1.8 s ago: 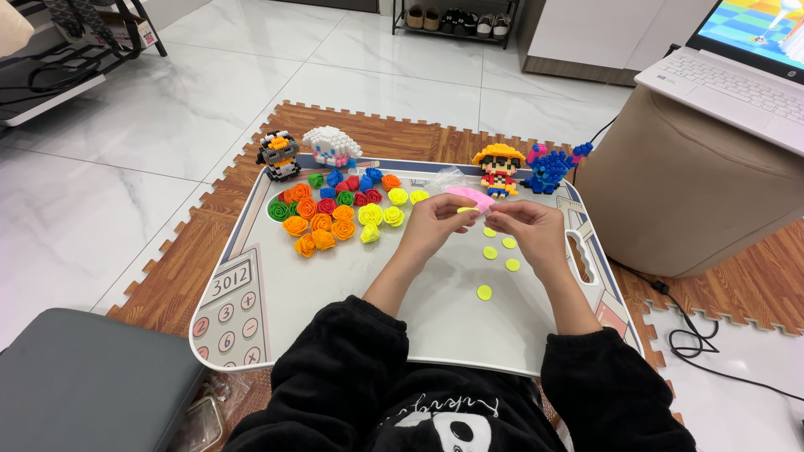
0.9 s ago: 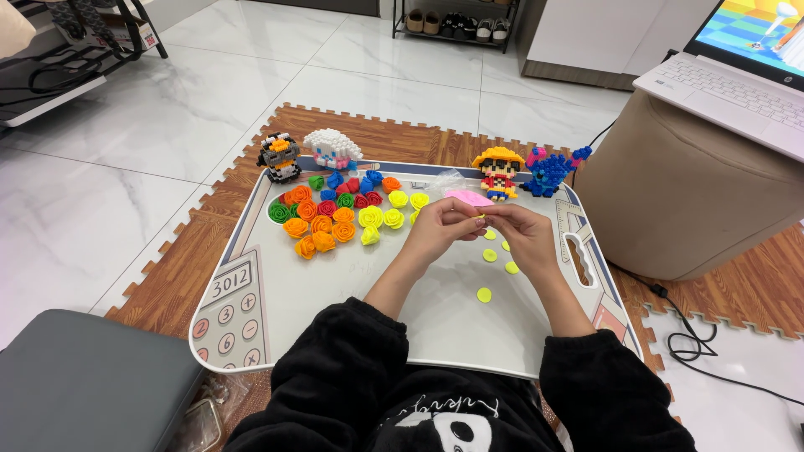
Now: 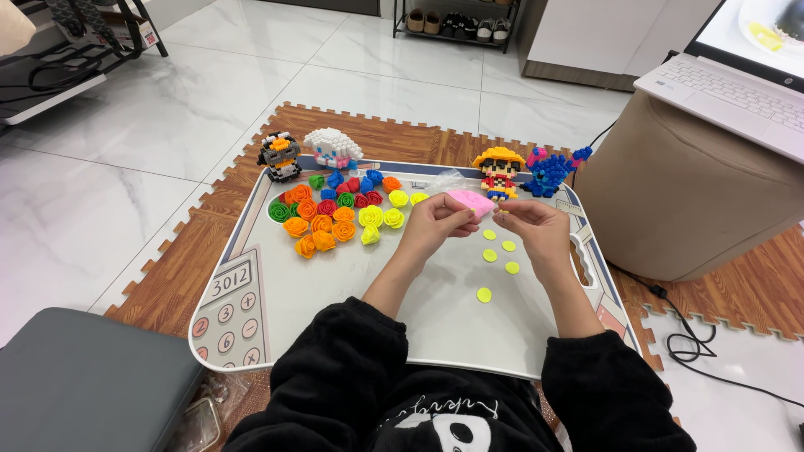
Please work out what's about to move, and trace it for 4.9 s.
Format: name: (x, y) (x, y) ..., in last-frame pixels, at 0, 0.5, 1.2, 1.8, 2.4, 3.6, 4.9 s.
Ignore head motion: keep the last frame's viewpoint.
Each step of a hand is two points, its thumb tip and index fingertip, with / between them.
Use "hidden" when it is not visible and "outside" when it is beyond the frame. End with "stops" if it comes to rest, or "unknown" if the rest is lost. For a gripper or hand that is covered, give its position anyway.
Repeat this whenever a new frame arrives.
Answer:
small yellow clay piece: hidden hidden (437, 242) (434, 234) (433, 235) (488, 212) (484, 220)
left hand: (470, 215)/(468, 213) (465, 208)/(466, 197) (398, 183)/(450, 185) (383, 185)/(443, 182) (380, 181)/(439, 178) (486, 221)/(485, 211) (490, 236)/(486, 220)
right hand: (499, 219)/(502, 203) (492, 225)/(493, 212) (439, 242)/(429, 231) (437, 243)/(432, 228) (433, 252)/(432, 240) (490, 213)/(489, 214) (485, 216)/(484, 220)

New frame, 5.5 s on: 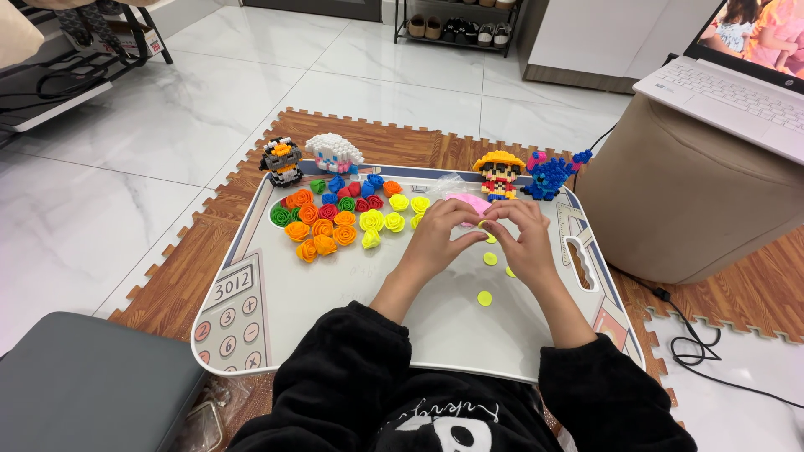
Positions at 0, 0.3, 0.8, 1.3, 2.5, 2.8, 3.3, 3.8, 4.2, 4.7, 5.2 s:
small yellow clay piece: (481, 223) (485, 218) (485, 221) (482, 223) (479, 225) (484, 222) (521, 235) stops
left hand: (484, 235)/(480, 222) (487, 228)/(485, 221) (488, 233)/(486, 222) (485, 236)/(482, 223) (482, 232)/(479, 224) (483, 231)/(480, 217) (463, 215)/(463, 196) (477, 229)/(479, 220) (477, 224)/(479, 230) (455, 197)/(458, 202) (464, 206)/(464, 207)
right hand: (482, 222)/(479, 220) (489, 218)/(483, 217) (488, 216)/(483, 219) (484, 219)/(482, 219) (481, 221)/(481, 216) (484, 227)/(485, 221) (529, 237)/(527, 232) (490, 234)/(486, 209) (484, 230)/(482, 224) (519, 204)/(513, 197) (499, 214)/(496, 216)

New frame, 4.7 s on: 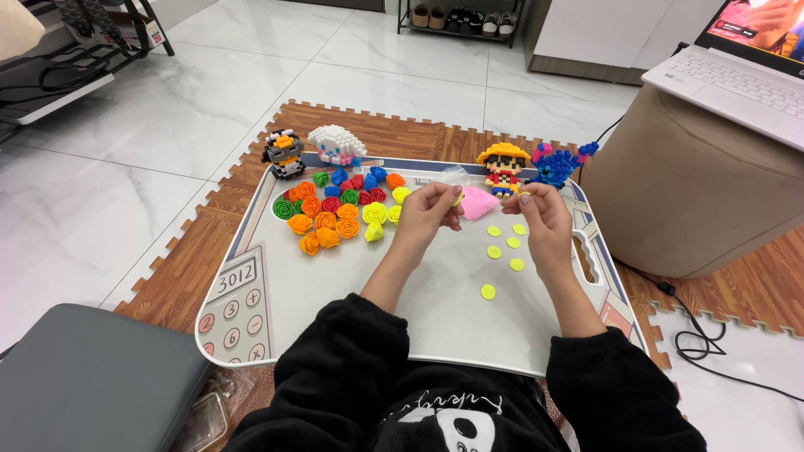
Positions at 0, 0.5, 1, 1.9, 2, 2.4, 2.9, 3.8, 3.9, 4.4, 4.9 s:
yellow clay lump: (457, 198) hidden hidden hidden hidden (453, 197) (459, 191) (439, 185) (443, 187) hidden hidden
small yellow clay piece: (525, 195) hidden hidden hidden hidden (496, 221) (479, 224) (446, 230) (447, 232) (496, 208) (489, 213)
left hand: (459, 190)/(462, 196) (468, 200)/(468, 201) (481, 219)/(485, 219) (473, 205)/(476, 205) (470, 201)/(475, 202) (449, 189)/(460, 190) (419, 175)/(460, 171) (382, 176)/(437, 169) (389, 174)/(443, 170) (492, 227)/(490, 210) (485, 220)/(484, 212)
right hand: (524, 198)/(518, 191) (503, 208)/(500, 210) (492, 221)/(486, 209) (512, 204)/(506, 205) (512, 204)/(502, 197) (497, 214)/(492, 216) (446, 236)/(444, 229) (452, 232)/(444, 226) (451, 232)/(447, 227) (497, 205)/(493, 209) (489, 213)/(489, 209)

